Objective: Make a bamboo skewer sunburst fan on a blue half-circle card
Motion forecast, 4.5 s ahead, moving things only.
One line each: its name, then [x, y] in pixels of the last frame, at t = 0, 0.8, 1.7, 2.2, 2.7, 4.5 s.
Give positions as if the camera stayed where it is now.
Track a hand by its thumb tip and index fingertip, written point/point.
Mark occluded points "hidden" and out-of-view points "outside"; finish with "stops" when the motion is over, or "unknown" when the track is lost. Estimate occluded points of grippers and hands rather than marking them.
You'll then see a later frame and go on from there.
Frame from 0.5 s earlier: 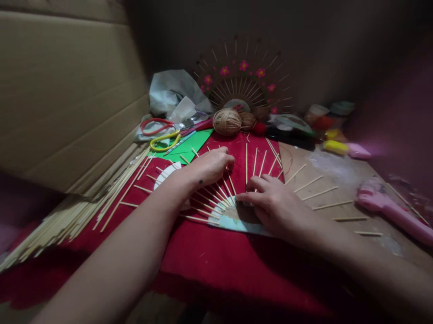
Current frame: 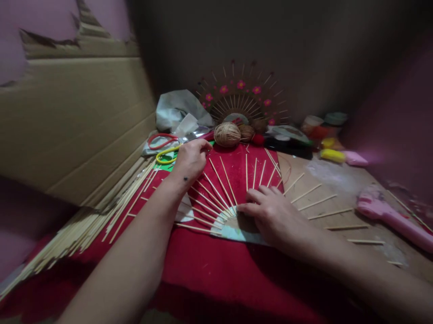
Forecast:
bamboo skewer: [273, 163] [273, 163] [273, 163] [273, 163] [272, 163] [278, 178]
left hand: [202, 152]/[212, 148] [210, 148]/[211, 154] [274, 159]/[270, 162] [268, 159]/[264, 160] [265, 151]/[259, 153] [258, 144]/[257, 152]
right hand: [255, 213]/[239, 214] [310, 175]/[312, 183] [333, 171]/[325, 171] [325, 173]/[319, 173] [321, 175]/[314, 174] [288, 195]/[275, 192]

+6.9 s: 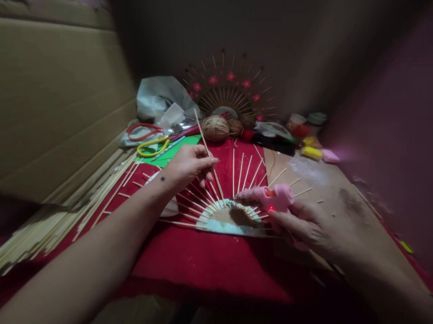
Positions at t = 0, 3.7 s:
bamboo skewer: [209, 155] [255, 174]
left hand: [219, 160]/[213, 164] [285, 139]/[280, 139]

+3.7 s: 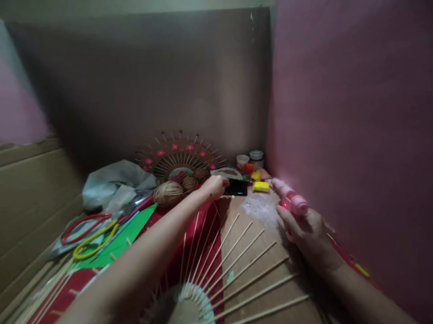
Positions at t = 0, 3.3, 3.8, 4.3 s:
pink hot glue gun: [291, 199] [278, 207] [278, 209] [249, 208]
right hand: [280, 208]/[289, 219] [273, 215]/[269, 214] [272, 216]/[268, 217] [243, 206]/[251, 228]

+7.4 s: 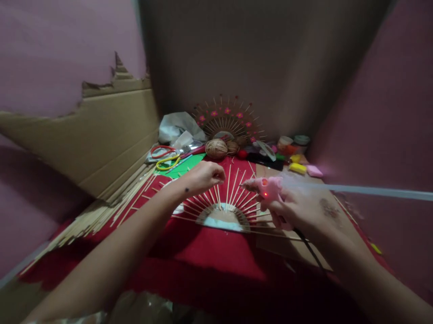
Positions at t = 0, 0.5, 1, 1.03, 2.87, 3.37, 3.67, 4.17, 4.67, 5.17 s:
pink hot glue gun: [268, 188] [252, 200] [250, 203] [250, 204] [245, 207] [248, 206] [249, 206] [248, 202] [250, 202] [252, 198]
long translucent glue stick: [365, 191] [314, 189] [301, 195] [301, 196] [281, 199] [284, 200] [282, 202] [279, 197] [284, 197] [290, 195]
bamboo skewer: [218, 190] [217, 189] [219, 189] [219, 189] [218, 191] [219, 190] [219, 191] [219, 187] [228, 183] [228, 184]
left hand: [220, 179]/[223, 181] [214, 177]/[218, 179] [214, 179]/[217, 181] [214, 179]/[217, 181] [215, 179]/[218, 181] [215, 179]/[218, 180] [215, 180]/[218, 180] [215, 180]/[218, 180] [220, 191]/[225, 195] [224, 190]/[221, 195]
right hand: [265, 203]/[248, 185] [247, 213]/[245, 223] [245, 221]/[239, 222] [245, 222]/[239, 223] [237, 222]/[238, 223] [240, 223]/[237, 220] [242, 223]/[237, 221] [244, 218]/[240, 219] [244, 216]/[242, 218] [245, 211]/[234, 198]

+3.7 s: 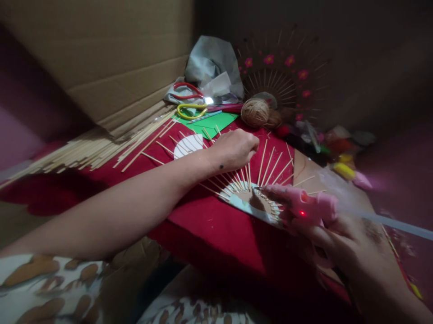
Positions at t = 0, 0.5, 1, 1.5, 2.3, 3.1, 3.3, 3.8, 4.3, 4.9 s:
pink hot glue gun: [308, 203] [308, 198] [312, 199] [319, 196] [315, 202] [300, 208] [299, 208] [300, 208] [305, 208] [309, 208]
long translucent glue stick: [399, 225] [397, 216] [407, 220] [423, 222] [415, 229] [400, 239] [397, 236] [398, 233] [403, 236] [405, 238]
bamboo skewer: [249, 166] [251, 162] [262, 161] stops
left hand: [252, 151]/[253, 153] [252, 151]/[252, 153] [250, 167]/[253, 173] [256, 167]/[250, 172] [256, 171]/[249, 174] [255, 169]/[250, 175] [256, 169]/[250, 175] [255, 172]/[250, 177] [253, 169]/[246, 177] [251, 161]/[249, 172]
right hand: [291, 221]/[278, 213] [296, 217]/[284, 212] [297, 214]/[287, 212] [303, 209]/[282, 184] [301, 216]/[280, 188] [285, 218]/[270, 194] [283, 217]/[270, 193] [285, 219]/[270, 194] [290, 217]/[275, 192] [291, 220]/[275, 190]

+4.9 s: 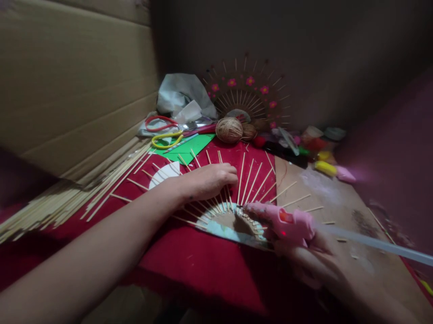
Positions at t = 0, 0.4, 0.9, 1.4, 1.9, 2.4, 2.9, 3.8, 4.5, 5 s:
pink hot glue gun: [289, 223] [293, 222] [303, 214] [302, 215] [299, 214] [295, 215] [294, 217] [277, 222] [279, 225] [281, 226]
long translucent glue stick: [380, 245] [390, 248] [405, 239] [412, 247] [410, 247] [400, 247] [394, 247] [372, 244] [365, 247] [360, 244]
left hand: [229, 180]/[231, 192] [227, 182]/[222, 182] [230, 180]/[227, 182] [227, 184]/[225, 187] [236, 184]/[245, 182] [234, 188]/[242, 186] [232, 189]/[231, 202] [236, 195]/[232, 209] [235, 195]/[231, 206] [234, 194]/[230, 206]
right hand: [272, 243]/[256, 208] [277, 242]/[258, 207] [290, 234]/[269, 197] [290, 234]/[266, 198] [287, 234]/[266, 200] [283, 233]/[267, 199] [281, 234]/[263, 205] [268, 239]/[250, 213] [269, 245]/[250, 221] [270, 243]/[249, 210]

